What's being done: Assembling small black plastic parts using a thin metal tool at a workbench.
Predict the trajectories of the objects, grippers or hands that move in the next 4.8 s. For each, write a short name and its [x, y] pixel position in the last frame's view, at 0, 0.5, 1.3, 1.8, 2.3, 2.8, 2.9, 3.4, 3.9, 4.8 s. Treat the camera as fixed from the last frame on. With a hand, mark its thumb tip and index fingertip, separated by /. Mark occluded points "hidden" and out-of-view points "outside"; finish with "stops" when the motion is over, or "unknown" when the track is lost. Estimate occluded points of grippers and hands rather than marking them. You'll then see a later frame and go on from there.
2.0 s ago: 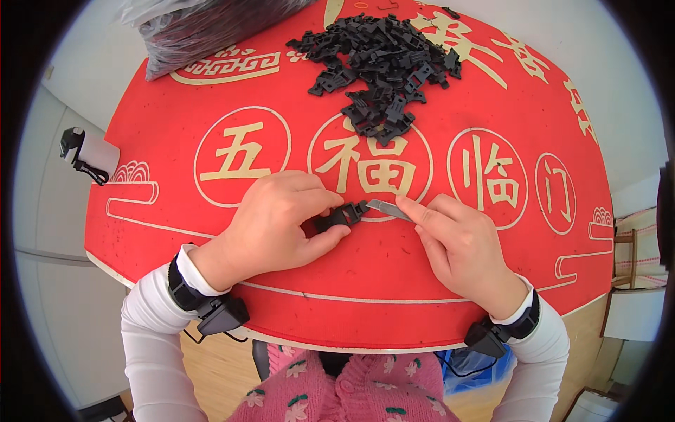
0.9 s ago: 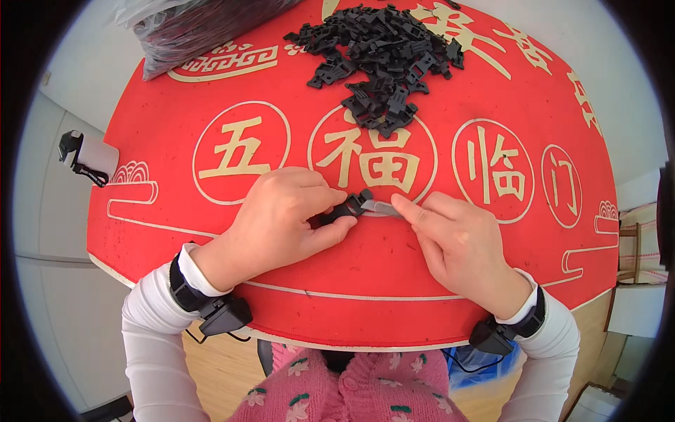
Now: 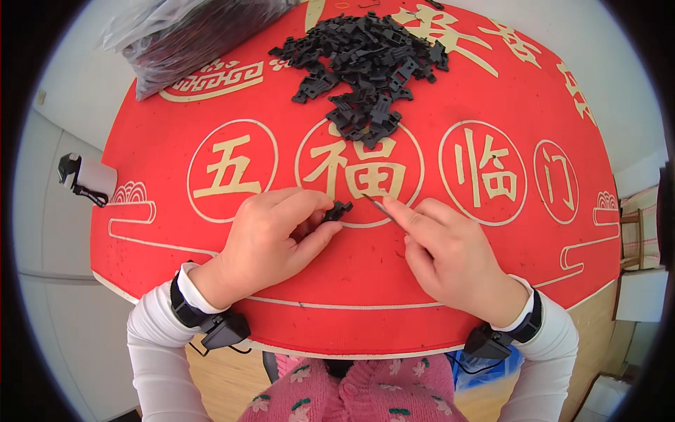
silver utility knife: [392, 216] [360, 221] [358, 222] [372, 216] [387, 230] [384, 238] [385, 238] [381, 240] stops
left hand: [328, 228]/[326, 210] [319, 229]/[312, 218] [319, 230]/[309, 222] [316, 225]/[306, 218] [328, 233]/[322, 225] [334, 238]/[327, 228] stops
right hand: [416, 240]/[390, 198] [393, 261]/[372, 216] [395, 264]/[370, 218] [395, 242]/[376, 201] [402, 240]/[379, 213] [400, 250]/[374, 221] [400, 249]/[375, 221] [394, 251]/[370, 222] [390, 258]/[371, 227] [390, 251]/[368, 220]

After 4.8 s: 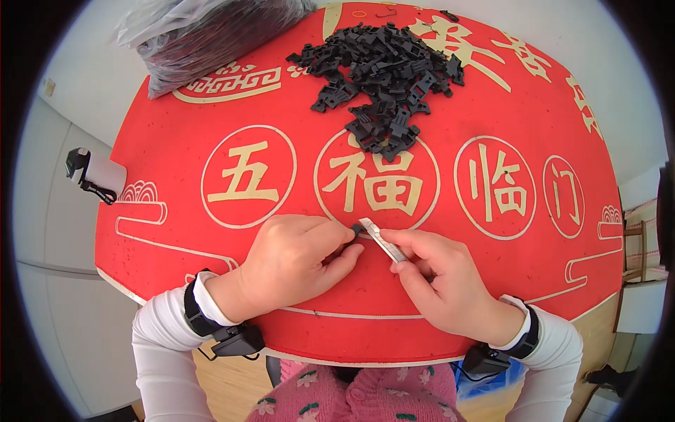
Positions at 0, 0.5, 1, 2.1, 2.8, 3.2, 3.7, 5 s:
silver utility knife: [391, 249] [391, 252] [391, 251] [388, 254] [387, 251] [364, 241] [361, 242] [427, 203]
right hand: [404, 262]/[384, 231] [401, 269]/[386, 236] [400, 268]/[383, 235] [398, 266]/[379, 233] [397, 270]/[374, 236] [392, 283]/[372, 240] [392, 290]/[374, 245] [435, 227]/[415, 186]

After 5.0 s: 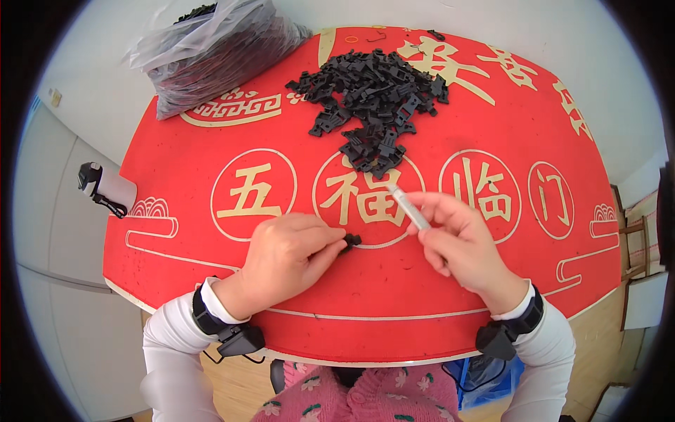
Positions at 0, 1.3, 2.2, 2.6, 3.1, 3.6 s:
small black plastic buckle part: [349, 242] [345, 241] [348, 241] [339, 239] [343, 234] [328, 243]
silver utility knife: [413, 214] [384, 233] [378, 240] [412, 231] [407, 224] [391, 243]
left hand: [338, 249]/[337, 238] [334, 249]/[335, 237] [339, 249]/[339, 240] [331, 253]/[331, 229] [334, 234]/[336, 207] [328, 248]/[327, 237]
right hand: [422, 235]/[403, 199] [412, 258]/[392, 227] [410, 266]/[388, 238] [424, 245]/[405, 221] [418, 241]/[401, 213] [409, 254]/[390, 230]

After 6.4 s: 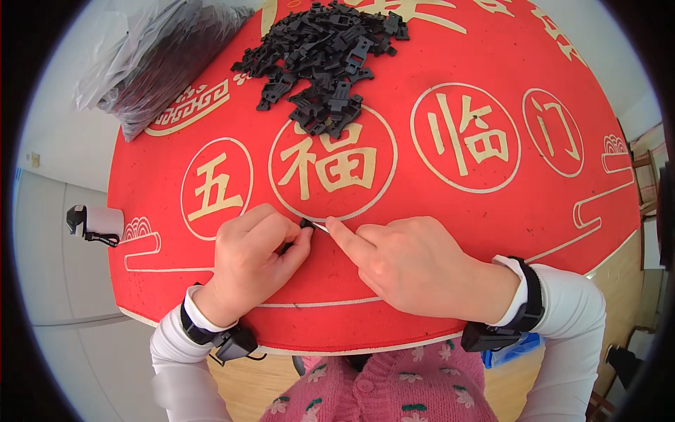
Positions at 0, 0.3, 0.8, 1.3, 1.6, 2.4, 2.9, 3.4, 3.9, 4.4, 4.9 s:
small black plastic buckle part: [303, 226] [305, 228] [305, 226] [304, 240] [312, 227] [312, 230] [312, 231] [326, 237] [351, 263] [353, 264] [329, 248]
silver utility knife: [325, 229] [326, 231] [326, 230] [355, 222] [360, 217] [344, 234] [344, 233] [371, 214] [366, 237] [359, 241] [379, 203]
left hand: [301, 233]/[288, 240] [303, 234]/[289, 240] [303, 234]/[289, 242] [299, 249]/[294, 241] [298, 240]/[299, 228] [306, 254]/[308, 241] [305, 257]/[305, 243] [310, 261]/[313, 248] [334, 277]/[334, 262] [335, 275]/[337, 262] [330, 257]/[333, 245]
right hand: [367, 266]/[337, 223] [366, 263]/[340, 224] [366, 265]/[339, 223] [380, 249]/[356, 209] [383, 236]/[351, 196] [390, 252]/[350, 228] [389, 253]/[349, 224] [387, 234]/[356, 205] [369, 260]/[372, 255] [369, 255]/[372, 252] [375, 228]/[377, 225]

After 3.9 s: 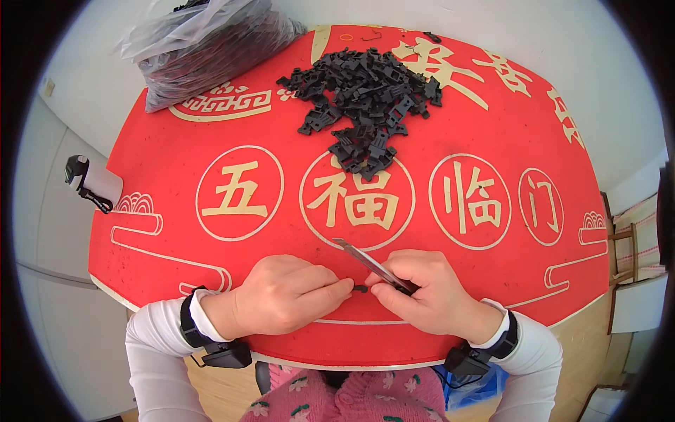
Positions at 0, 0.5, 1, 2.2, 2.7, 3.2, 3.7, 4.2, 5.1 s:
small black plastic buckle part: [358, 288] [358, 290] [339, 272] [357, 253] [354, 256] [361, 261] [364, 250] [356, 257] [349, 266]
silver utility knife: [376, 268] [367, 271] [393, 242] [396, 229] [386, 234] [391, 230] [399, 224] [391, 240] [381, 260]
left hand: [338, 298]/[344, 285] [338, 297]/[345, 286] [338, 281]/[342, 271] [324, 248]/[338, 234] [330, 253]/[335, 244] [337, 264]/[334, 260] [330, 243]/[339, 258] [339, 263]/[342, 247] [334, 254]/[348, 243]
right hand: [375, 288]/[377, 284] [373, 284]/[377, 282] [386, 262]/[387, 260] [383, 258]/[382, 259] [380, 260]/[376, 262] [386, 257]/[382, 263] [389, 250]/[384, 253] [383, 264]/[380, 267] [393, 270]/[392, 254]

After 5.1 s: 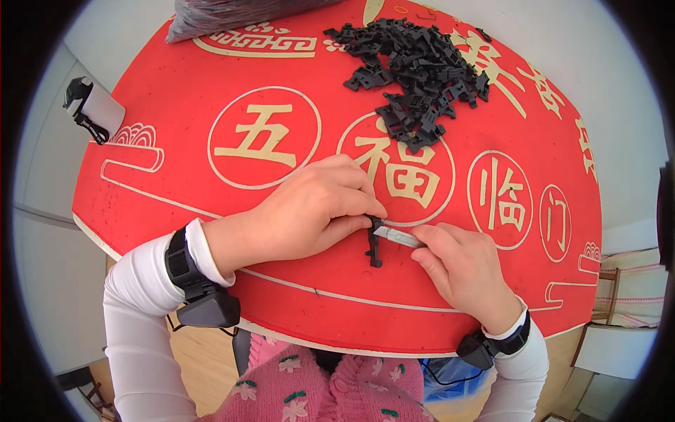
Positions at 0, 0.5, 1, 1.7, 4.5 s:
right hand: [418, 252]/[421, 235] [411, 253]/[423, 246] [404, 252]/[429, 250] [404, 251]/[428, 253] [402, 256]/[424, 255]

